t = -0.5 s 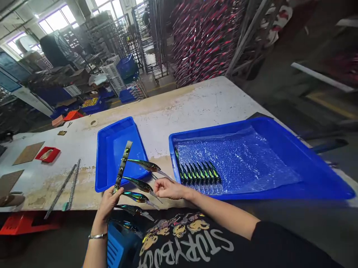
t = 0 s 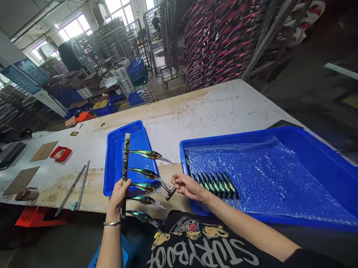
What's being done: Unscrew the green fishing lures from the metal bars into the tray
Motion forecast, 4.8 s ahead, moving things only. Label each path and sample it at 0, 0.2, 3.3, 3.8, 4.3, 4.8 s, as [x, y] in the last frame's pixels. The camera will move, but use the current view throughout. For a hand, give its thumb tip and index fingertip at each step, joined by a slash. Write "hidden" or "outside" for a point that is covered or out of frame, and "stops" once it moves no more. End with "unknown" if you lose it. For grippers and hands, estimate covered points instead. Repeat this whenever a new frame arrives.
metal bar holding green lures: [125, 176] [132, 176] hidden hidden [134, 157] [130, 167]
green fishing lure: [150, 155] [158, 154] hidden hidden [142, 129] [140, 135]
green fishing lure: [147, 173] [155, 173] hidden hidden [145, 143] [145, 152]
right hand: [174, 182]/[173, 180] [169, 191]/[169, 189] unknown

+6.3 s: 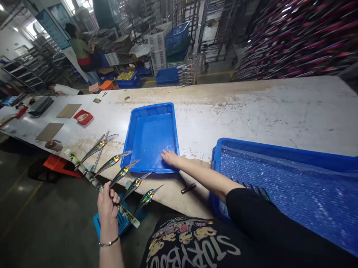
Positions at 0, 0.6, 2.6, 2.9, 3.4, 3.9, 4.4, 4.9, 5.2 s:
metal bar holding green lures: [102, 189] [91, 174] [151, 127] [148, 133] [147, 135] [145, 135] [141, 135] stops
metal T-handle socket wrench: [187, 187] [183, 180] [167, 137] [161, 137] [164, 138] [156, 132] [151, 145] [153, 147] [149, 148]
green fishing lure: [96, 148] [110, 132] [166, 117] [167, 118] [165, 120] [162, 120] [158, 114] stops
green fishing lure: [111, 162] [111, 153] hidden hidden hidden hidden [151, 127] [150, 131] [150, 130]
left hand: [109, 182]/[111, 186] [100, 174]/[98, 169] [148, 136]/[149, 139] [146, 138]/[145, 142] [146, 139]/[145, 143] [144, 139]/[143, 144] [142, 138]/[143, 142] [143, 139]/[142, 143] [141, 140]/[141, 144]
right hand: [164, 158]/[161, 158] [182, 192]/[185, 188] [167, 129]/[164, 132] [162, 129]/[157, 131] [162, 131]/[161, 133] [155, 132]/[154, 129] [149, 138]/[148, 144] [151, 141]/[149, 143] [149, 141]/[146, 142]

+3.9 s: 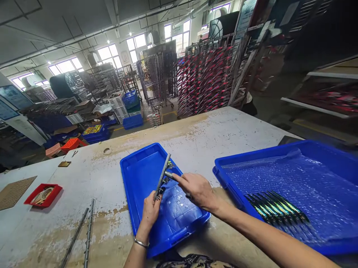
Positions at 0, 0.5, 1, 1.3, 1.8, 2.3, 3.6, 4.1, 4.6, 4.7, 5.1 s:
metal bar holding green lures: [158, 190] [154, 192] [156, 192] [155, 195] [156, 193] [152, 192] [150, 190] [154, 195] [153, 189] [153, 190] [144, 185]
metal T-handle socket wrench: [178, 181] [175, 200] [181, 203] [177, 206] [183, 203] [176, 212] [183, 223] [175, 232] [175, 222] [171, 221] [184, 235]
green fishing lure: [169, 165] [163, 160] [165, 162] [165, 162] [166, 162] [151, 158] [152, 157] [160, 164] [157, 158] [157, 159] [144, 153]
green fishing lure: hidden [162, 176] [163, 181] [163, 180] [165, 180] [156, 177] [155, 176] [162, 183] [159, 177] [159, 177] [149, 170]
left hand: [161, 195]/[160, 202] [159, 196]/[160, 200] [159, 196]/[160, 201] [159, 199]/[159, 204] [156, 193]/[162, 195] [151, 193]/[158, 195] [149, 188]/[155, 191] [152, 185]/[158, 191] [151, 185]/[157, 190] [151, 185]/[157, 190] [141, 185]/[149, 187]
right hand: [180, 182]/[175, 178] [171, 192]/[173, 200] [175, 195]/[174, 199] [174, 196]/[170, 199] [176, 197]/[178, 203] [171, 204]/[173, 209] [175, 215]/[177, 221] [175, 233]/[166, 229] [171, 224]/[169, 226] [174, 227]/[167, 224] [180, 224]/[180, 232]

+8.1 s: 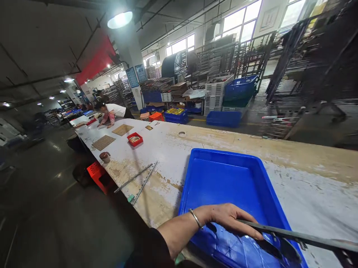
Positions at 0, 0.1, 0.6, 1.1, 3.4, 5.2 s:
metal bar holding green lures: [268, 230] [269, 230] [288, 226] [245, 199] hidden hidden
green fishing lure: [290, 252] [289, 252] [306, 250] [268, 210] hidden hidden
left hand: [266, 247]/[257, 239] [265, 245]/[256, 237] [280, 243]/[264, 236] [247, 213]/[238, 209] unknown

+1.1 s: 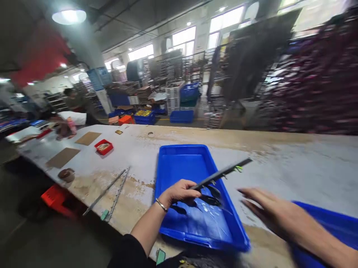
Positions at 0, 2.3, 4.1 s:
metal bar holding green lures: [199, 186] outside outside
green fishing lure: [213, 191] outside hidden
left hand: [201, 198]/[196, 197] outside outside

